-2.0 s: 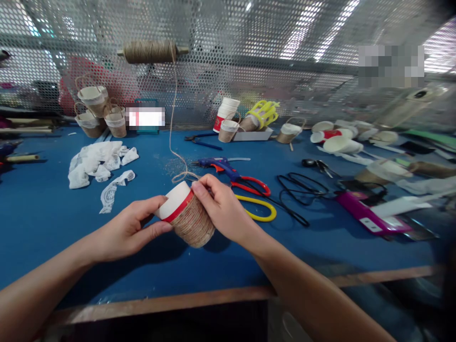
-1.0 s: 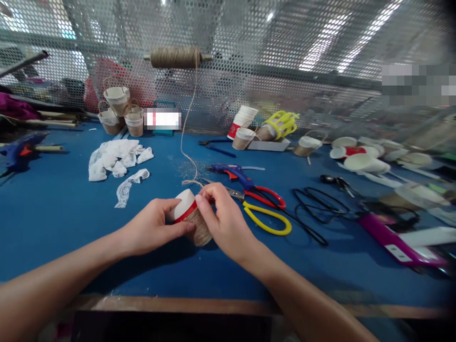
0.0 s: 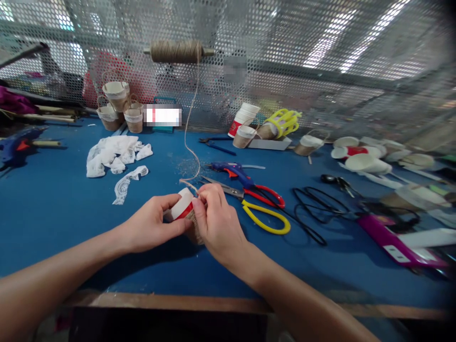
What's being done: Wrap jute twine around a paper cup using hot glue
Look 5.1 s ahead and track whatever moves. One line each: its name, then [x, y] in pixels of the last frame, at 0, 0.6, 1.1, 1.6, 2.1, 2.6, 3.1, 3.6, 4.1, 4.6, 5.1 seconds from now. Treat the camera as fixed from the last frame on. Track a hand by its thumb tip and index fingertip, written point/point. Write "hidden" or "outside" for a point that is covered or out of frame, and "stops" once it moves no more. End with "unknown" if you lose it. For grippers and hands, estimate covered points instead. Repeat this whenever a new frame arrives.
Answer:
twine-wrapped paper cup with red stripe: [188, 213] [197, 219] [196, 208] [191, 205] [190, 200] [187, 200] [187, 199] [187, 199] [187, 200] [189, 202] [189, 204]
blue hot glue gun: [236, 172] [236, 172] [235, 172] [246, 159] [253, 208] [241, 214] [238, 221] [244, 217] [244, 217] [250, 211] [251, 206]
strand of jute twine: [196, 161] [183, 168] [182, 159] stops
left hand: [194, 220]/[192, 220] [193, 227]/[191, 228] [190, 216]/[190, 217] [186, 211]/[184, 215] [187, 205]/[189, 208] [188, 206]/[190, 202] [187, 205]/[189, 201] [187, 207]/[190, 199] [186, 208]/[190, 199] [185, 212]/[192, 201] [182, 212]/[185, 207]
right hand: [196, 199]/[199, 206] [187, 193]/[194, 198] [233, 173]/[235, 171] [238, 173]/[240, 172] [237, 220]/[227, 218] [235, 213]/[228, 224] [233, 220]/[234, 235] [235, 217]/[236, 234] [237, 220]/[228, 226] [241, 226]/[227, 228] [241, 222]/[232, 225]

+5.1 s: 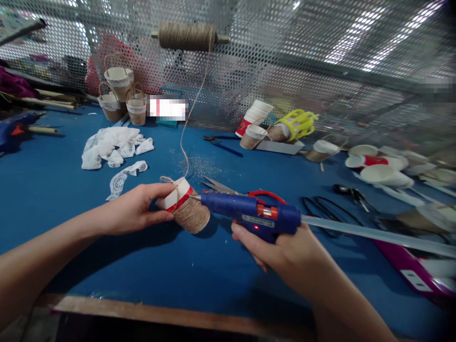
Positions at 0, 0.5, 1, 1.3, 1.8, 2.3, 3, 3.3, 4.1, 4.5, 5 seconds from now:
blue hot glue gun: [256, 215] [256, 209] [254, 212] [251, 219] [235, 236] [247, 229] [250, 211] [252, 205] [246, 228] [235, 235] [238, 237]
left hand: [178, 215]/[182, 210] [177, 215]/[179, 210] [176, 215]/[186, 196] [178, 215]/[187, 195] [177, 214]/[184, 196] [177, 215]/[184, 198] [174, 216]/[183, 202] [174, 217]/[185, 198] stops
right hand: [243, 231]/[232, 233] [231, 221]/[239, 230] [231, 220]/[235, 231] [250, 231]/[226, 237] [230, 235]/[230, 250] [238, 234]/[227, 238] unknown

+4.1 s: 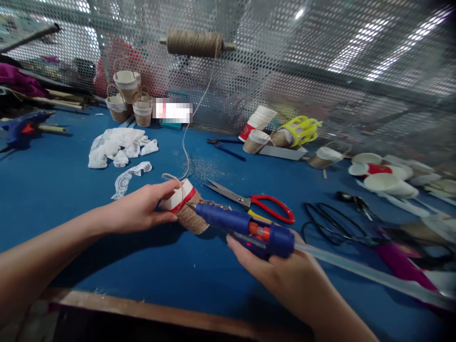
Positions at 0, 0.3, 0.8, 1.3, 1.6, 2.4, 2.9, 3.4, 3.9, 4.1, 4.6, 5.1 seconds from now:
twine-wrapped paper cup with red stripe: [188, 206] [189, 205] [189, 204] [190, 208] [191, 208] [190, 209] [191, 208] [191, 210] [191, 208] [194, 215] [200, 227] [204, 231]
blue hot glue gun: [249, 231] [238, 237] [242, 239] [252, 230] [257, 217] [249, 200] [249, 168] [245, 179] stops
strand of jute twine: [187, 157] [187, 157] [187, 157] [187, 157] [187, 157] [187, 157] [187, 157] [187, 157] [192, 151] [215, 156] [215, 158] [212, 163]
left hand: [180, 217]/[189, 200] [180, 216]/[187, 200] [180, 215]/[188, 198] [181, 216]/[191, 201] [178, 216]/[187, 202] [178, 215]/[185, 201] [178, 216]/[187, 199] [177, 217]/[188, 202] [180, 218]/[187, 207] [185, 221]/[189, 216] [190, 233]/[196, 229] [189, 237]/[191, 237]
right hand: [243, 238]/[228, 241] [235, 235]/[224, 245] [236, 239]/[237, 257] [251, 236]/[232, 240] [243, 230]/[232, 242] [231, 210]/[235, 223] [242, 170]/[242, 178] [203, 161]/[203, 175] [198, 175]/[201, 181] [212, 182]/[219, 190] [218, 187]/[223, 197] [214, 192]/[220, 203]

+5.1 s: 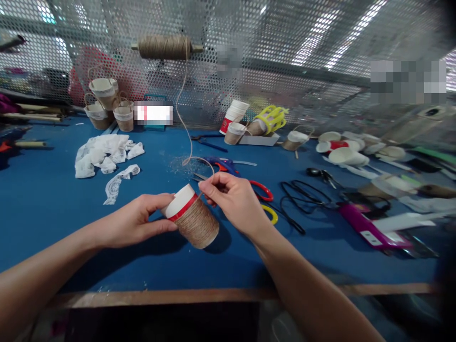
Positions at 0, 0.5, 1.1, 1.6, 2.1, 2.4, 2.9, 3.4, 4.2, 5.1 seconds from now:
twine-wrapped paper cup with red stripe: [193, 218] [194, 214] [189, 212] [185, 211] [185, 216] [186, 217] [184, 218] [184, 200] [182, 200] [179, 197]
blue hot glue gun: [225, 167] [225, 167] [225, 167] [225, 167] [225, 167] [225, 167] [225, 167] [225, 168] [234, 164] [232, 199]
strand of jute twine: [192, 157] [190, 159] [186, 162] [185, 162] [183, 162] [183, 162] [183, 163] [178, 156] stops
left hand: [181, 225]/[183, 225] [179, 222]/[182, 222] [184, 229]/[187, 216] [187, 228]/[187, 216] [187, 219]/[187, 217] [189, 220]/[188, 217] [186, 212]/[188, 214] [178, 205]/[179, 208] [175, 202]/[178, 202] [176, 198]/[177, 202]
right hand: [197, 182]/[204, 191] [198, 182]/[205, 196] [196, 184]/[202, 198] [193, 189]/[197, 198] [189, 193]/[194, 201] [188, 194]/[195, 202] [186, 195]/[191, 202] [232, 165]/[233, 166] [221, 183]/[219, 183] [231, 212]/[216, 212]

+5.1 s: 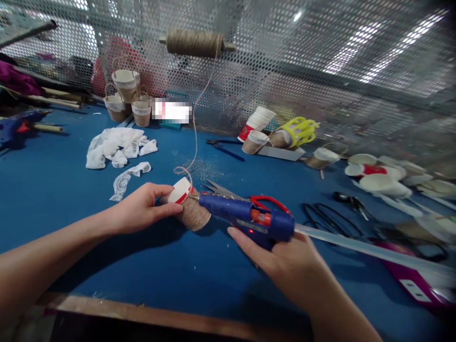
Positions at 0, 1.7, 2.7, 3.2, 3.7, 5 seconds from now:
blue hot glue gun: [251, 218] [254, 216] [251, 220] [245, 230] [254, 209] [256, 214]
left hand: [186, 206]/[186, 209] [183, 210]/[180, 215] [180, 212]/[179, 215] [181, 210]/[173, 216] [176, 211]/[171, 214] [175, 212]/[176, 213]
right hand: [248, 233]/[229, 228] [244, 229]/[228, 227] [243, 232]/[229, 231] [242, 242]/[223, 241] [233, 219]/[236, 227] [232, 225]/[241, 241]

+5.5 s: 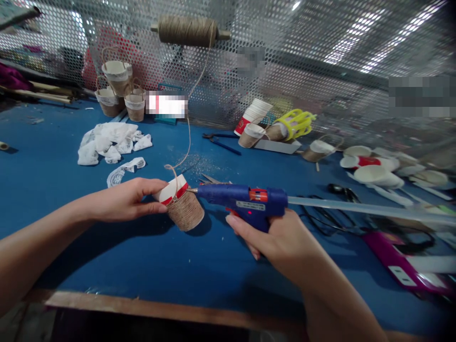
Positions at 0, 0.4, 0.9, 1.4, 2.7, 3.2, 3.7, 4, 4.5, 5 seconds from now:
blue hot glue gun: [248, 202] [244, 197] [246, 200] [246, 201] hidden [236, 226] [248, 211] [245, 203] [239, 190] [240, 166]
right hand: [226, 215]/[235, 228] [224, 211]/[244, 233] [225, 215]/[236, 227] [226, 215]/[240, 230] unknown

